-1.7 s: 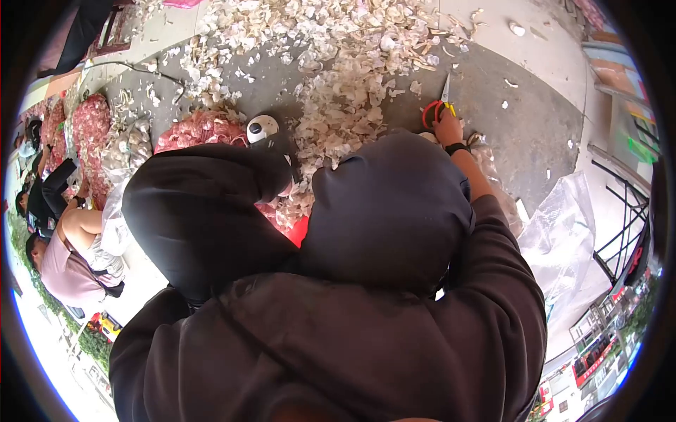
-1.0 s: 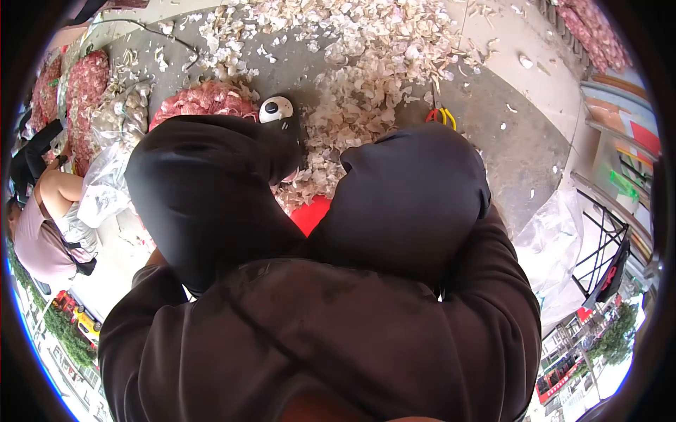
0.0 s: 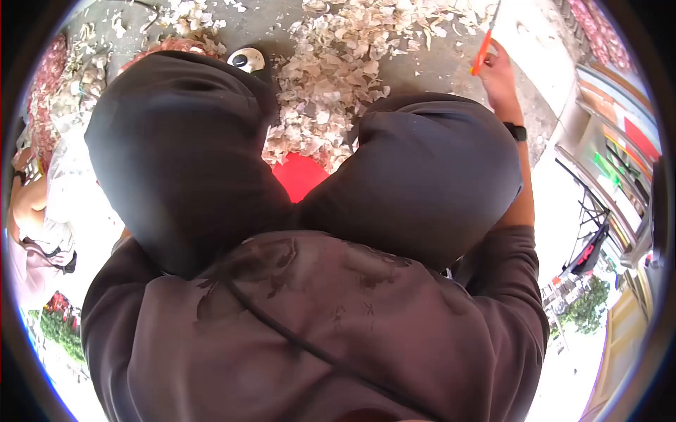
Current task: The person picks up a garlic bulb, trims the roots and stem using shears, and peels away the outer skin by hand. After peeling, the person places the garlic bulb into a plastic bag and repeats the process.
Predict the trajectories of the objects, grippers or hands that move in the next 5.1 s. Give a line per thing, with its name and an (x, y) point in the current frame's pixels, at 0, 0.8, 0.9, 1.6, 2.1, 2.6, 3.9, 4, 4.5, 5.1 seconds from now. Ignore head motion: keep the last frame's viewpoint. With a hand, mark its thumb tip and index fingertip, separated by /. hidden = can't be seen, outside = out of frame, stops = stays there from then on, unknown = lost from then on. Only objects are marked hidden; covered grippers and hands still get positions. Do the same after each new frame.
orange and yellow shears: (486, 42) (589, 389) (579, 308) (410, 180) (455, 192) (473, 143) (497, 267) stops
white garlic bulb: hidden hidden (100, 165) outside outside (449, 32) (447, 207) (451, 189) (430, 162) (440, 199)
left hand: (226, 138)/(228, 133) (128, 161)/(137, 159) (90, 153)/(103, 135) unknown

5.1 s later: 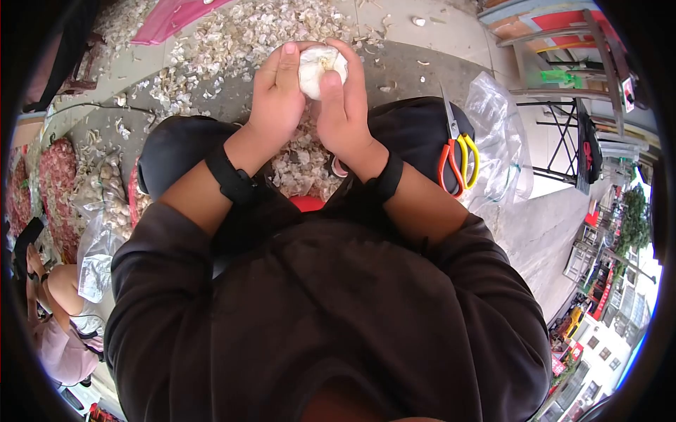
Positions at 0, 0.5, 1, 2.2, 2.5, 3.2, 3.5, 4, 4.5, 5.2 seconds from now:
white garlic bulb: (321, 72) (304, 52) (304, 75) (291, 87) (301, 75) (289, 65) (290, 63) (293, 67) (291, 70) (303, 71)
left hand: (287, 45)/(317, 46) (302, 43)/(304, 33) (285, 52)/(301, 54) (275, 48)/(298, 68) (314, 78)/(316, 60) (295, 72)/(298, 47) (295, 72)/(301, 44) (297, 78)/(296, 57) (291, 71)/(286, 47) (306, 92)/(312, 47)
right hand: (325, 74)/(330, 44) (330, 58)/(323, 42) (309, 76)/(315, 57) (291, 82)/(291, 71) (319, 64)/(320, 48) (294, 92)/(315, 63) (295, 89)/(319, 69) (307, 79)/(316, 64) (309, 79)/(314, 74) (309, 77)/(306, 47)

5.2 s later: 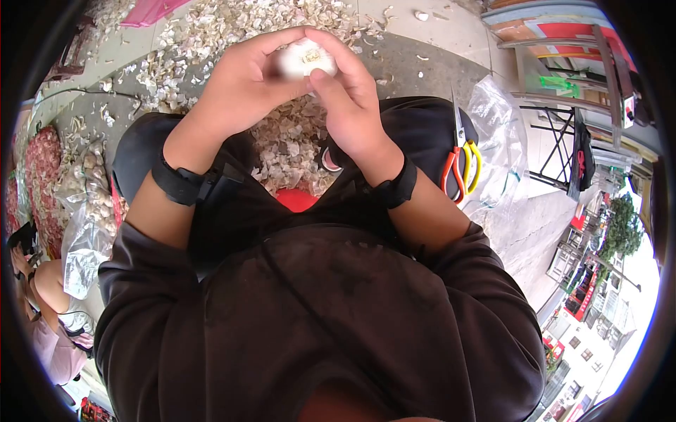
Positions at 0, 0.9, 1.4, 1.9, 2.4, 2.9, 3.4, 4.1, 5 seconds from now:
white garlic bulb: (305, 61) (292, 62) (292, 62) (298, 64) (288, 75) (289, 74) (466, 113) hidden hidden
left hand: (307, 85)/(317, 35) (286, 65)/(299, 35) (287, 72)/(301, 36) (287, 70)/(301, 35) (278, 56)/(298, 44) (288, 40)/(298, 45) (300, 70)/(311, 63) (300, 88)/(309, 79) (167, 234)/(163, 228)
right hand: (312, 69)/(311, 34) (317, 72)/(323, 68) (318, 73)/(314, 48) (329, 64)/(325, 52) (311, 90)/(315, 88) (289, 104)/(308, 55) (452, 131)/(477, 81) (484, 168)/(481, 167) (472, 164)/(479, 147)

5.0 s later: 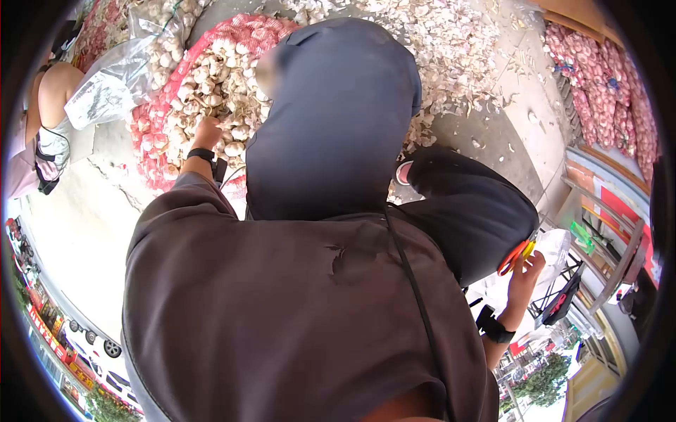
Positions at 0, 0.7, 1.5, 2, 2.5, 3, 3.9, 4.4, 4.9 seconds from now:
orange and yellow shears: (521, 254) (520, 248) (537, 249) (520, 246) (508, 228) (550, 243) (524, 260) stops
white garlic bulb: hidden hidden (567, 157) (545, 188) (523, 177) (506, 162) (513, 168) (515, 160) (503, 169)
left hand: (219, 127)/(218, 119) (235, 143)/(229, 144) (594, 141)/(586, 135) (545, 214)/(560, 176) (527, 201)/(531, 172) (504, 183)/(524, 166) (539, 135)/(534, 154) (514, 137)/(511, 142) (519, 147)/(516, 158)
right hand: (523, 257)/(533, 250) (511, 253)/(532, 241) (499, 260)/(550, 231) (483, 262)/(535, 226) (489, 230)/(523, 205) (542, 241)/(561, 236) (530, 255)/(537, 253) (508, 170)/(528, 151) (527, 170)/(513, 154)

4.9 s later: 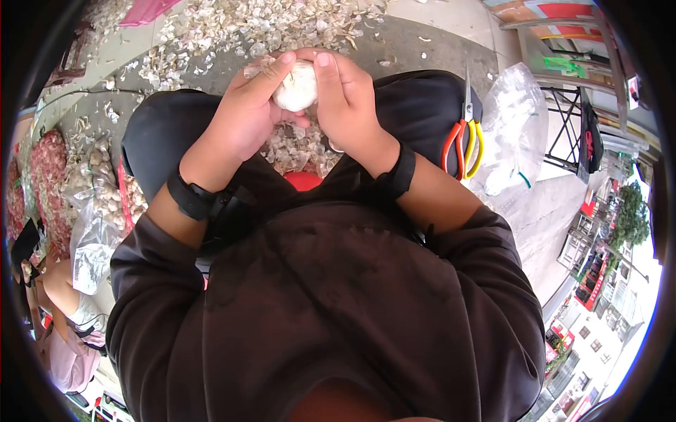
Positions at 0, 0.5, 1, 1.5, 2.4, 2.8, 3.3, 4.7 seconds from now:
white garlic bulb: (296, 85) (285, 80) (276, 78) (260, 85) (297, 72) (299, 77) (302, 71) hidden
left hand: (281, 53)/(312, 58) (289, 73)/(297, 57) (266, 57)/(273, 57) (248, 48)/(265, 48) (267, 47)/(298, 77) (266, 49)/(303, 71) (274, 47)/(295, 53) (258, 63)/(267, 45)
right hand: (314, 59)/(292, 62) (325, 52)/(315, 49) (274, 106)/(287, 67) (277, 97)/(279, 89) (284, 81)/(293, 58) (294, 77)/(299, 61) (284, 71)/(296, 42) (492, 154)/(489, 158)

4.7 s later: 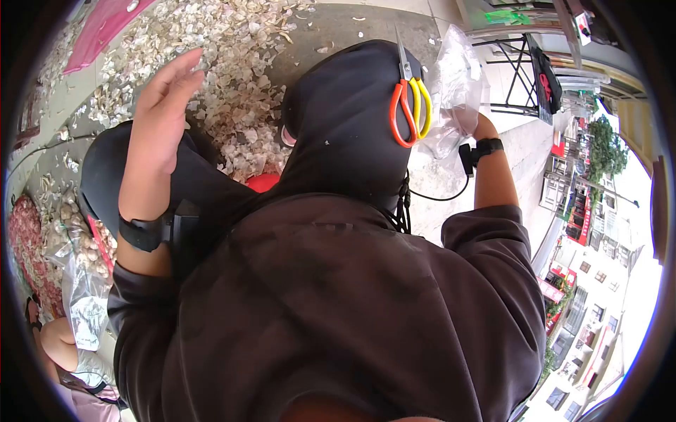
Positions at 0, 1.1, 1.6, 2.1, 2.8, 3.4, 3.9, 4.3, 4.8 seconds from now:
orange and yellow shears: (408, 91) (422, 106) (395, 84) (315, 106) (284, 101) (404, 88) stops
tan-skinned garlic bulb: hidden hidden hidden (180, 59) (213, 66) (209, 89) (223, 98) (242, 97) (245, 95)
left hand: (187, 74)/(195, 55) (199, 202)/(196, 201) (87, 232)/(91, 227) (123, 56)/(195, 26) (172, 61)/(224, 46) (214, 75)/(226, 56) (177, 63)/(234, 65) (179, 66)/(247, 50) (216, 72)/(262, 57)
right hand: (445, 113)/(444, 117) (406, 116)/(419, 101) (378, 114)/(393, 57) (302, 151)/(314, 61) (268, 128)/(274, 90) (403, 106)/(418, 74) (337, 99)/(351, 69) (225, 122)/(233, 87) (230, 100)/(233, 95)

